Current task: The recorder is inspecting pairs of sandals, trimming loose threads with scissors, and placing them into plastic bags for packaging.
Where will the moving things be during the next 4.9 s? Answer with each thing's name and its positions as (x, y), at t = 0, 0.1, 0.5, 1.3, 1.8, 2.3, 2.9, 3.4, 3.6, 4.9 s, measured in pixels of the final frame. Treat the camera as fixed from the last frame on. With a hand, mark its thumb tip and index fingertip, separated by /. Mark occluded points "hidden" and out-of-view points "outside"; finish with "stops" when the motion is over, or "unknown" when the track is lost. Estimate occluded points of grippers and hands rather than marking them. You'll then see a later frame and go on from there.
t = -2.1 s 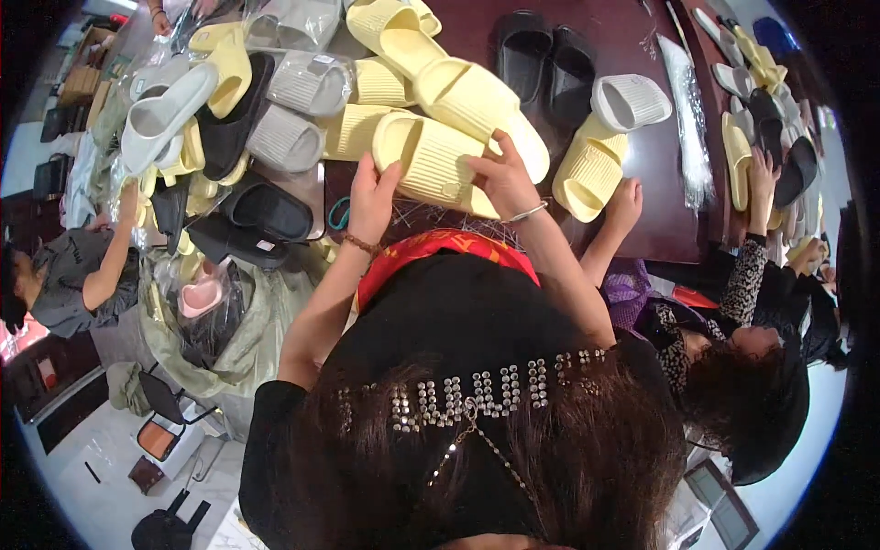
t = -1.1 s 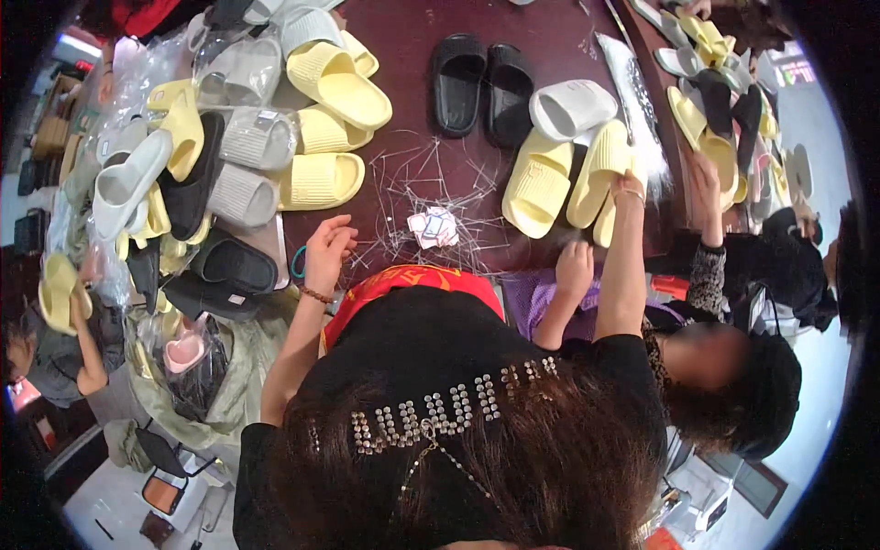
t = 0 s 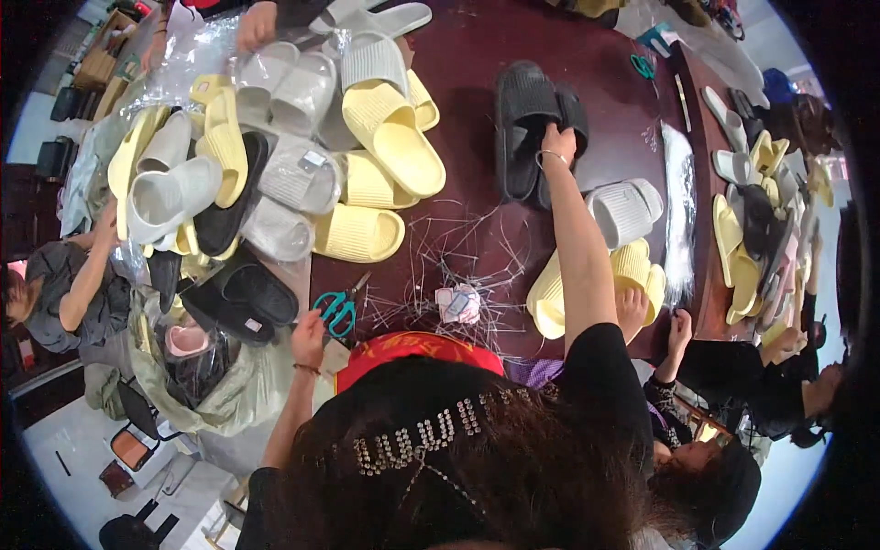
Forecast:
black sandal: (523, 129) (523, 104) (509, 156) (443, 233) (438, 250) (438, 250) (438, 250) (438, 250) (443, 240) (518, 308)
black sandal: (571, 124) (579, 92) (543, 156) (501, 215) (493, 233) (496, 236) (499, 254) (499, 254) (503, 216) (447, 244)
teal-handled scissors: (338, 308) (338, 308) (348, 309) (335, 344) (396, 332) (438, 298) (372, 306) (337, 310) (348, 311) (329, 343)
left hand: (319, 322)/(317, 311) (327, 322)/(322, 307) (351, 317)/(345, 291) (342, 337)/(342, 305) (413, 319)/(414, 308) (448, 290)/(448, 285) (333, 325)/(332, 305) (335, 312)/(334, 287) (346, 310)/(345, 284) (434, 249)/(435, 217)
right hand: (545, 120)/(560, 131) (549, 103)/(559, 111) (551, 108)/(547, 109) (472, 224)/(485, 219) (478, 261)/(480, 256) (486, 273)/(488, 269) (316, 360)/(314, 351) (443, 242)/(447, 246) (471, 222)/(489, 219) (524, 256)/(499, 230)

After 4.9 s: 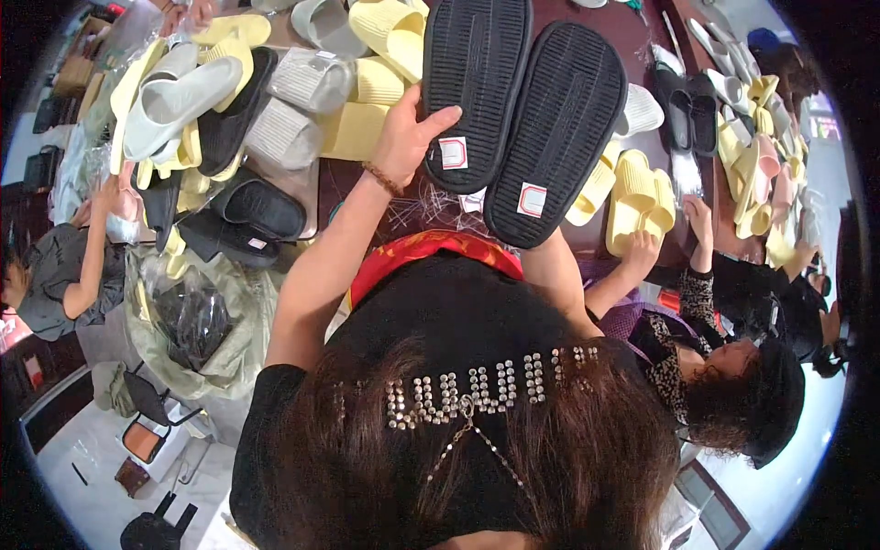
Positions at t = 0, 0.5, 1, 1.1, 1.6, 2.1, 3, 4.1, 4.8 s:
black sandal: (557, 132) (557, 137) (564, 140) (566, 140) (577, 142) (581, 140) (578, 144) (583, 144) (585, 138)
black sandal: (473, 89) (483, 90) (493, 92) (495, 93) (502, 98) (510, 93) (508, 94) (517, 90) (523, 86)
white sticker with red border: (454, 153) (453, 147) (460, 149) (462, 150) (473, 156) (472, 146) (471, 149) (475, 143) (478, 137)
white sticker with red border: (532, 199) (536, 194) (539, 200) (541, 200) (554, 203) (546, 203) (551, 201) (543, 201) (524, 202)
left hand: (457, 109)/(454, 85) (454, 131)/(440, 98) (462, 162)/(455, 134) (455, 160)/(447, 136) (454, 155)/(448, 144) (472, 164)/(466, 157) stops
right hand: (548, 109)/(519, 91) (550, 125)/(524, 94) (551, 133)/(526, 107) unknown

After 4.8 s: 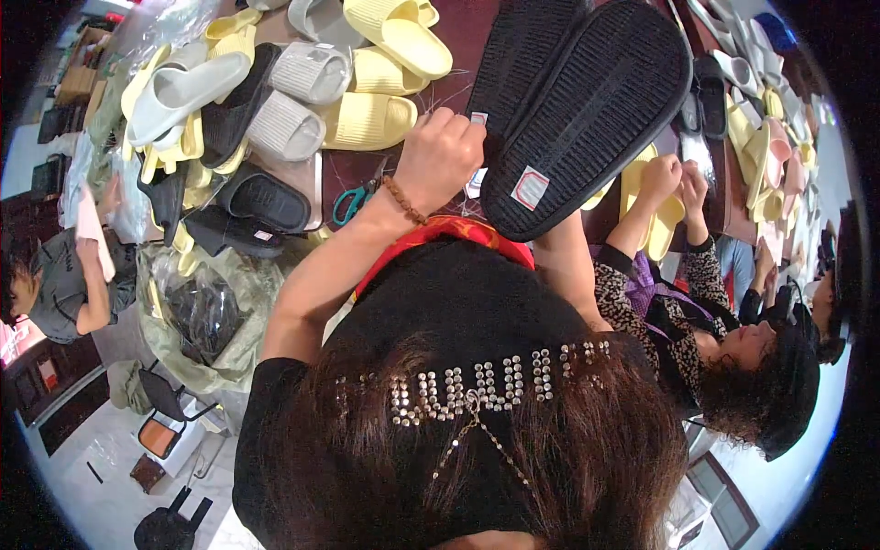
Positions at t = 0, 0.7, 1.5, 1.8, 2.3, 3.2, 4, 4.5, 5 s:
black sandal: (590, 117) (601, 128) (642, 136) (629, 135) (606, 116) (584, 110) (614, 129) (551, 111) (528, 151)
black sandal: (523, 66) (533, 67) (581, 73) (572, 71) (526, 75) (518, 83) (543, 81) (615, 55) (587, 108)
white sticker with red border: (529, 187) (571, 187) (599, 185) (574, 178) (548, 168) (537, 157) (460, 126) hidden hidden
left hand: (474, 143)/(469, 141) (486, 129)/(478, 123) (484, 171)/(487, 161) (469, 169)/(470, 163) (540, 184)/(533, 169) (525, 179)/(528, 173) (461, 135)/(463, 130) (463, 181)/(468, 176) (424, 112)/(432, 107)
right hand: (552, 122)/(532, 97) (553, 107)/(528, 80) (585, 101)/(557, 73) (618, 110)/(594, 76) (582, 101)/(556, 74) (567, 99)/(544, 80) (567, 116)/(561, 101) (597, 100)/(609, 86) (563, 122)/(569, 108)

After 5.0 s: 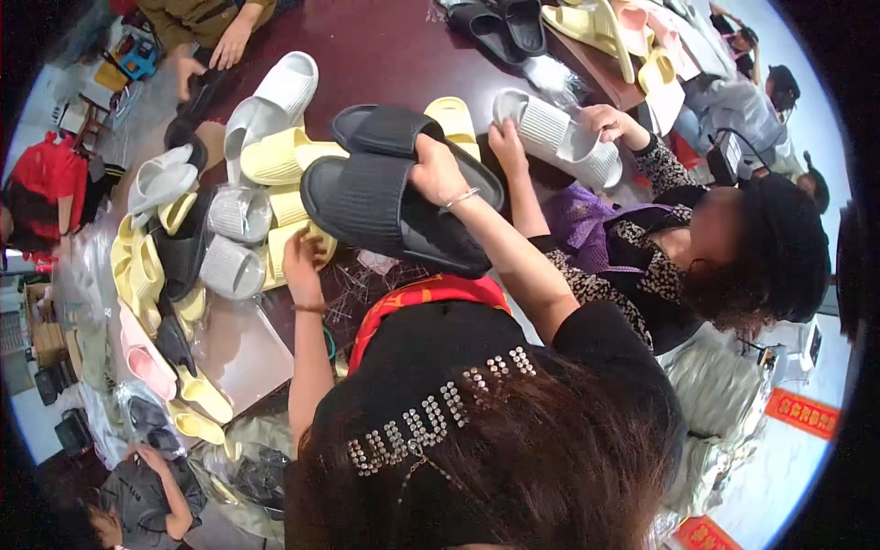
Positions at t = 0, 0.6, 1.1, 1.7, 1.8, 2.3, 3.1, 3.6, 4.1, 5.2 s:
black sandal: (392, 213) (378, 255) (392, 246) (328, 237) (328, 226) (363, 184) (426, 69) (410, 67) stops
black sandal: (406, 140) (360, 192) (367, 157) (412, 79) (395, 89) (401, 82) (429, 62) (422, 54) stops
yellow sandal: (286, 157) (286, 157) (286, 157) (286, 157) (286, 157) (286, 157) (318, 172) (288, 210) (295, 224) (514, 163)
yellow sandal: (302, 129) (302, 129) (302, 129) (302, 129) (302, 129) (302, 129) (302, 129) (298, 118) (315, 142) (431, 151)
left hand: (306, 240)/(310, 230) (326, 237)/(306, 208) (353, 218)/(332, 182) (268, 290)/(263, 270) (276, 294)/(270, 273) (328, 229)/(316, 210) (309, 173)/(282, 172) (285, 231)/(258, 217) (282, 236)/(255, 205) (328, 345)/(310, 330)
right hand: (404, 164)/(401, 147) (390, 232)/(372, 212) (403, 166)/(403, 134) (414, 135)/(414, 100) (397, 156)/(401, 117) (451, 181)/(412, 141) (455, 58)/(458, 49) (290, 147)/(290, 131) (321, 185)/(310, 152) (459, 187)/(462, 171)

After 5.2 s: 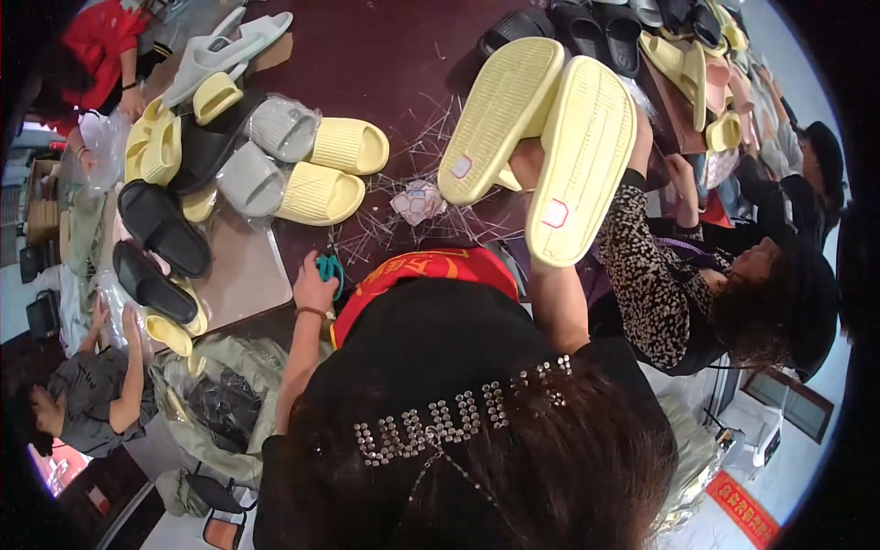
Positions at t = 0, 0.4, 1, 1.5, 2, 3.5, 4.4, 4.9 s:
teal-handled scissors: (330, 269) (324, 277) (353, 240) (369, 247) (362, 255) (340, 256) stops
yellow sandal: (582, 158) (446, 145) (436, 157) (523, 122) (436, 187) (546, 91) (416, 71) (446, 55)
yellow sandal: (500, 118) (506, 91) (494, 103) (578, 81) (480, 136) (591, 52) (519, 44) (496, 8)
clump of plastic ties and peeled stickers: (418, 202) (418, 202) (418, 202) (418, 202) (418, 202) (418, 202) (444, 216) (437, 191)
left hand: (328, 278)/(313, 257) (330, 278)/(330, 255) (364, 242)/(362, 216) (371, 249)/(364, 220) (360, 250)/(353, 225) (441, 132)/(428, 98) (440, 233)/(435, 210) (423, 209)/(422, 199)
right hand: (518, 162)/(526, 148) (491, 127)/(500, 118) (476, 132)/(484, 118) (559, 109)/(565, 101) (477, 159)/(472, 140) (587, 76)/(594, 67) (448, 26)/(441, 13) (467, 15)/(475, 11)

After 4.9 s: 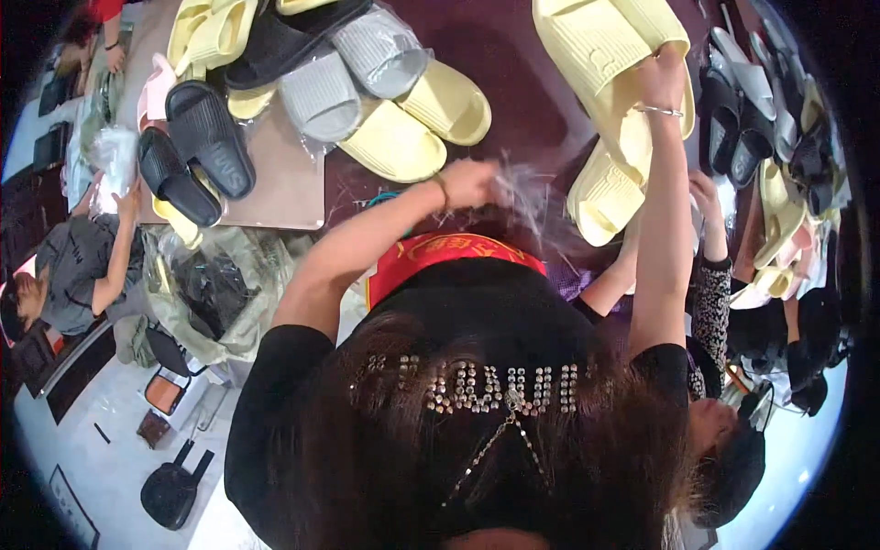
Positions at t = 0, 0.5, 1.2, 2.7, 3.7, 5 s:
yellow sandal: (598, 71) (632, 76) (576, 61) hidden (586, 82) (526, 196)
yellow sandal: (664, 48) (701, 65) (575, 4) hidden (628, 16) (589, 154)
clump of plastic ties and peeled stickers: (517, 192) (384, 53) (179, 368) (397, 216) hidden hidden
left hand: (492, 194)/(494, 181) (386, 59)/(384, 43) (181, 372)/(175, 361) (415, 211)/(415, 218) (349, 255)/(346, 247) (509, 97)/(512, 95)
right hand: (642, 49)/(649, 47) (679, 63)/(687, 63) (593, 32)/(597, 28) unknown

